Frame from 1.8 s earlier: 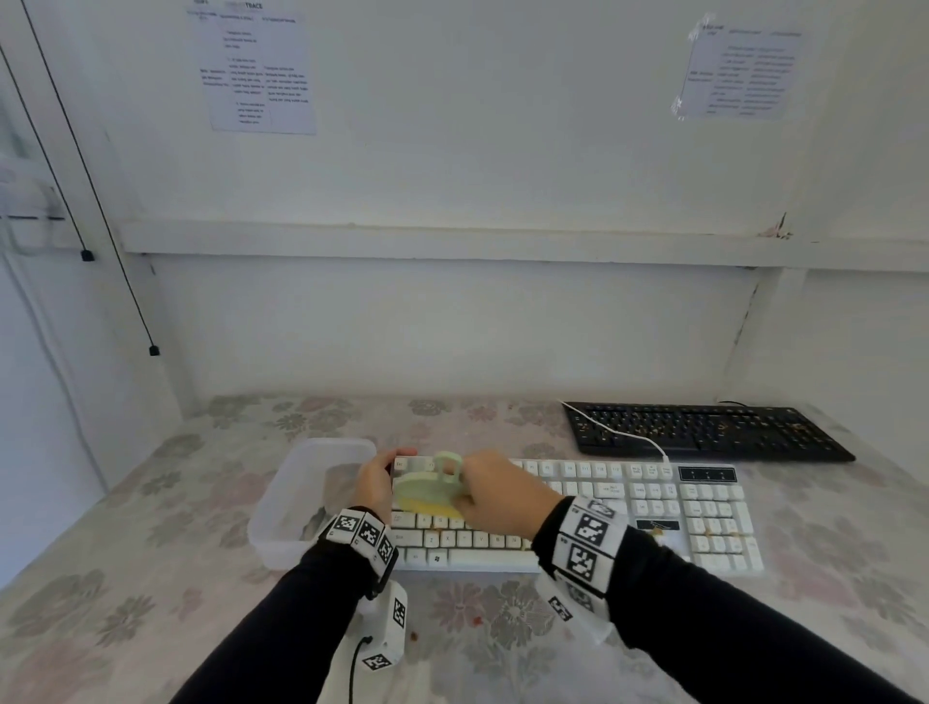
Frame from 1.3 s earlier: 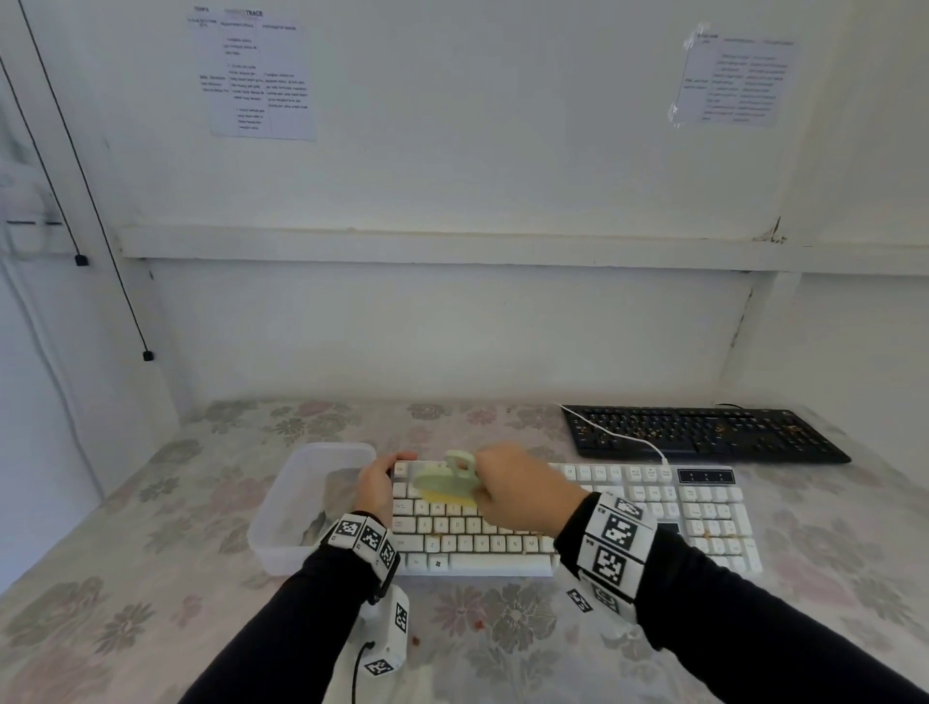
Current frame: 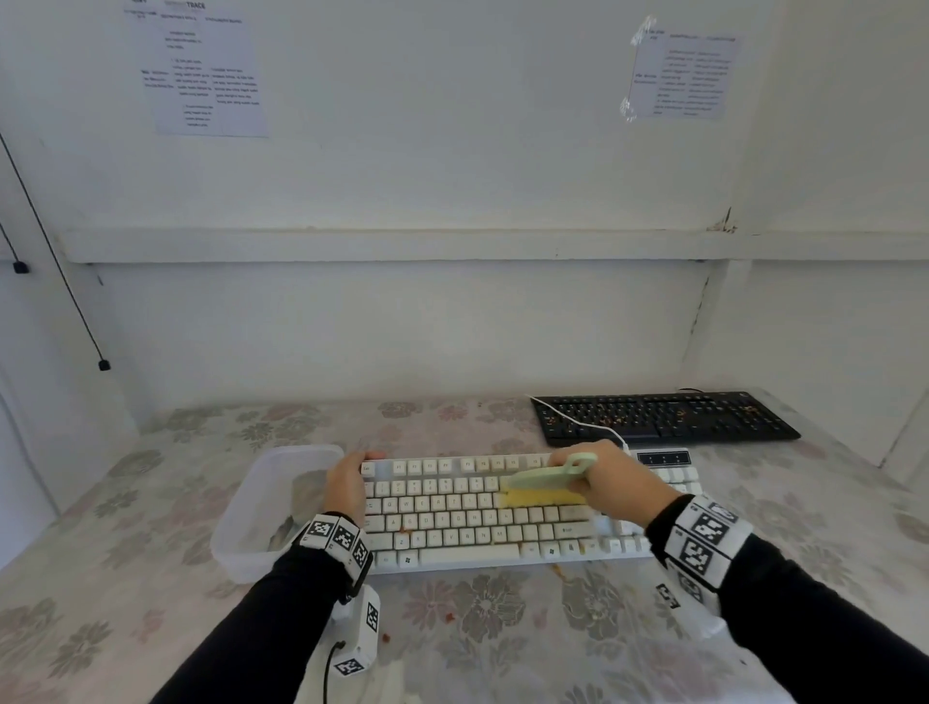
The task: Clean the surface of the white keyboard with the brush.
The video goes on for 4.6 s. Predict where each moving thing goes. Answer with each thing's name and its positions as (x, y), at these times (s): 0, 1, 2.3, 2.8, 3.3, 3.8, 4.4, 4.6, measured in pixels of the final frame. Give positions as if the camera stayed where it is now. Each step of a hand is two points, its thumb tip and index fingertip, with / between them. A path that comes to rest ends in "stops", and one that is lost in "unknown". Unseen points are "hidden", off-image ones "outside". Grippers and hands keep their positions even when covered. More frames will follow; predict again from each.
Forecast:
green brush with yellow bristles: (546, 483) (619, 488) (683, 451) (690, 483) (698, 523) (667, 505) (674, 500) (670, 476)
right hand: (567, 480)/(544, 477) (641, 484)/(635, 488) (701, 465)/(693, 438) (703, 494)/(703, 483) (709, 522)/(679, 468) (679, 520)/(655, 460) (683, 512)/(662, 458) (679, 497)/(670, 435)

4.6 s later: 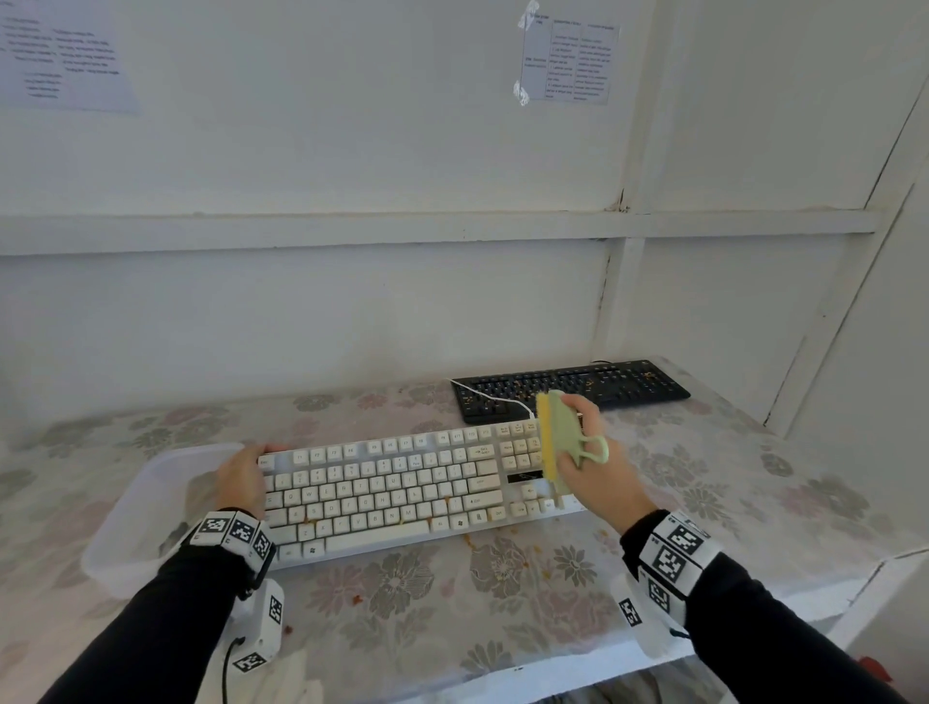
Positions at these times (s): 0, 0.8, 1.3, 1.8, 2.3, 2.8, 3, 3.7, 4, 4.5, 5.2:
green brush with yellow bristles: (560, 437) (559, 437) (566, 429) (575, 422) (566, 423) (583, 432) (596, 472) (594, 436) (592, 464) (602, 442) (612, 470)
right hand: (570, 455)/(559, 399) (568, 456)/(554, 405) (575, 443)/(564, 390) (585, 439)/(572, 384) (572, 443)/(568, 389) (592, 452)/(583, 399) (609, 483)/(585, 433) (603, 447)/(591, 393) (604, 469)/(581, 422) (615, 453)/(600, 406) (623, 479)/(609, 437)

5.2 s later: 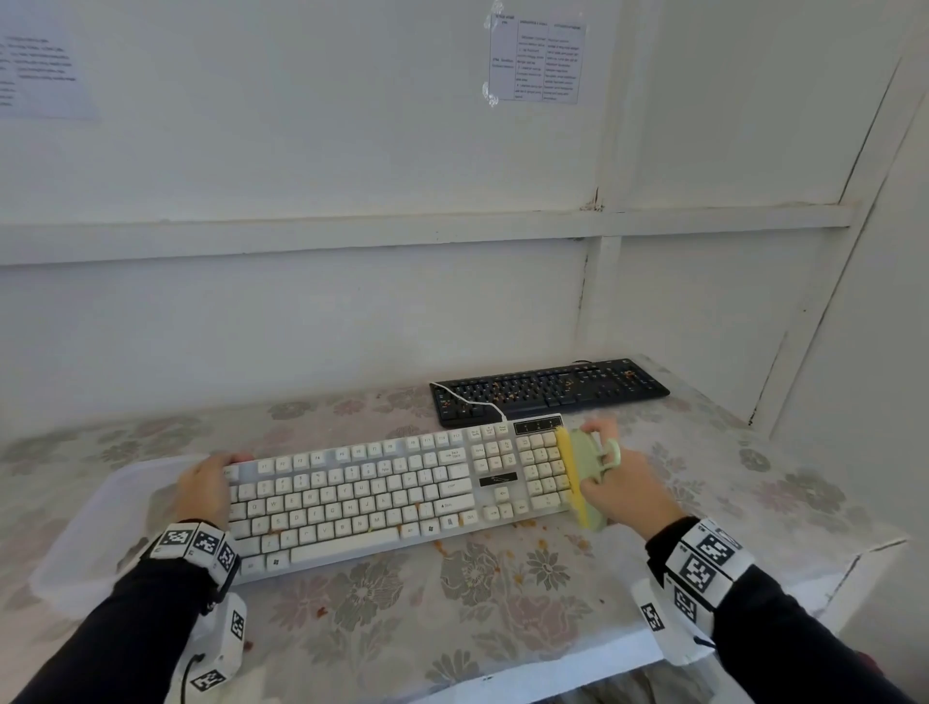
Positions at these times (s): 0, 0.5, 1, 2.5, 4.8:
green brush with yellow bristles: (582, 470) (586, 466) (581, 465) (541, 444) (496, 493)
right hand: (594, 479)/(579, 436) (602, 479)/(589, 431) (594, 475)/(587, 426) (552, 450)/(537, 404) (505, 480)/(480, 448)

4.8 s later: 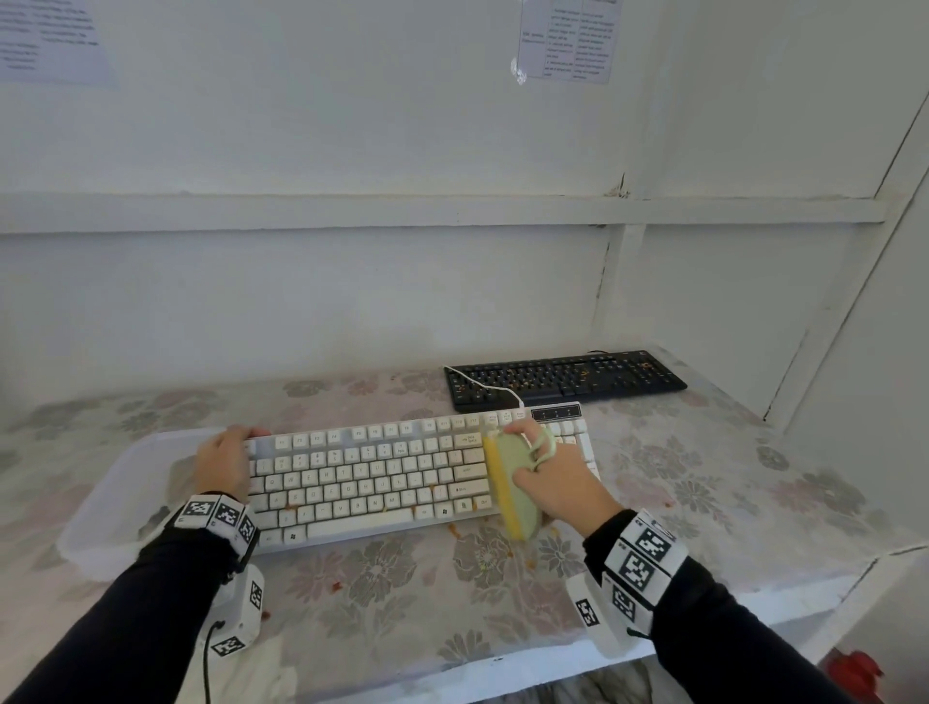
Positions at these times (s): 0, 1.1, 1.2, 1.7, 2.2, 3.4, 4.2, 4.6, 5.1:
green brush with yellow bristles: (512, 479) (489, 453) (475, 426) (444, 419) (436, 417) (378, 439) (377, 486) (316, 491) (288, 504)
right hand: (522, 467)/(498, 434) (498, 451)/(475, 408) (487, 438)/(476, 394) (453, 426)/(444, 384) (445, 426)/(435, 380) (393, 450)/(372, 408) (383, 466)/(357, 433) (318, 478)/(298, 441) (290, 491)/(271, 460)

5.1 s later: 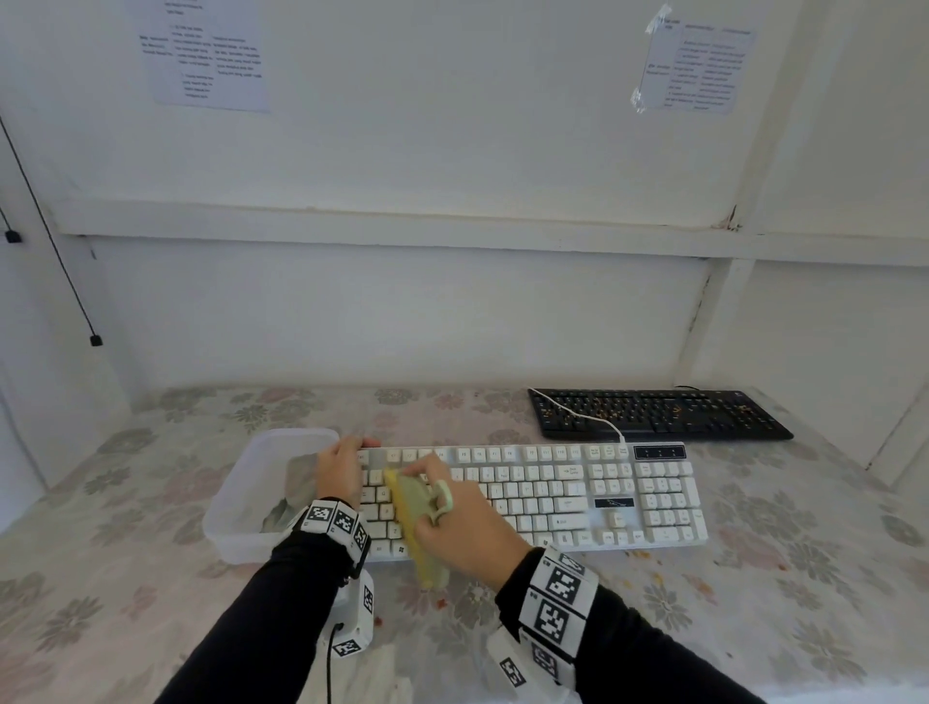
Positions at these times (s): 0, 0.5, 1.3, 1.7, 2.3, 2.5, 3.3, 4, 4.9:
green brush with yellow bristles: (415, 520) (404, 510) (392, 507) (373, 461) (368, 495) (379, 544) (399, 443) (426, 490) (477, 433)
right hand: (418, 507)/(401, 474) (405, 488)/(388, 460) (395, 510)/(372, 475) (372, 462)/(363, 423) (367, 486)/(354, 451) (370, 516)/(354, 490) (400, 453)/(388, 419) (430, 492)/(410, 455) (484, 451)/(474, 407)

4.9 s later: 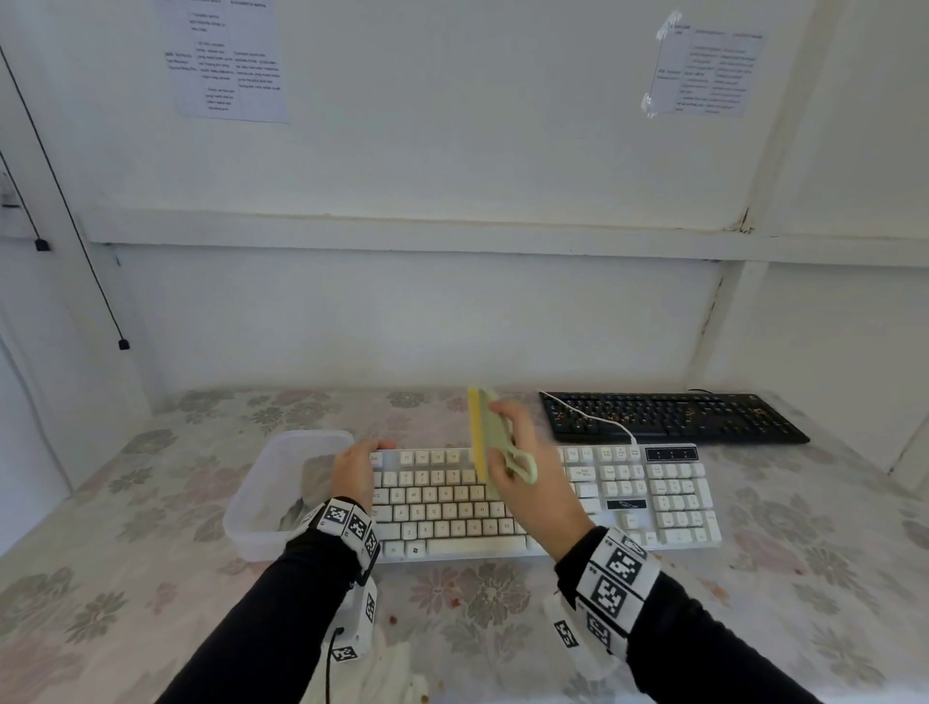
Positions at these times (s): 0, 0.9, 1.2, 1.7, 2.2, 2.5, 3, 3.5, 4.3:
green brush with yellow bristles: (491, 434) (520, 493) (522, 495) (529, 490) (534, 476) (556, 467) (578, 491) (597, 500) (614, 484)
right hand: (497, 452)/(487, 408) (524, 467)/(519, 444) (534, 487)/(529, 496) (538, 481)/(531, 483) (543, 475)/(535, 476) (567, 462)/(560, 461) (587, 481)/(585, 492) (606, 490)/(603, 497) (625, 478)/(620, 480)

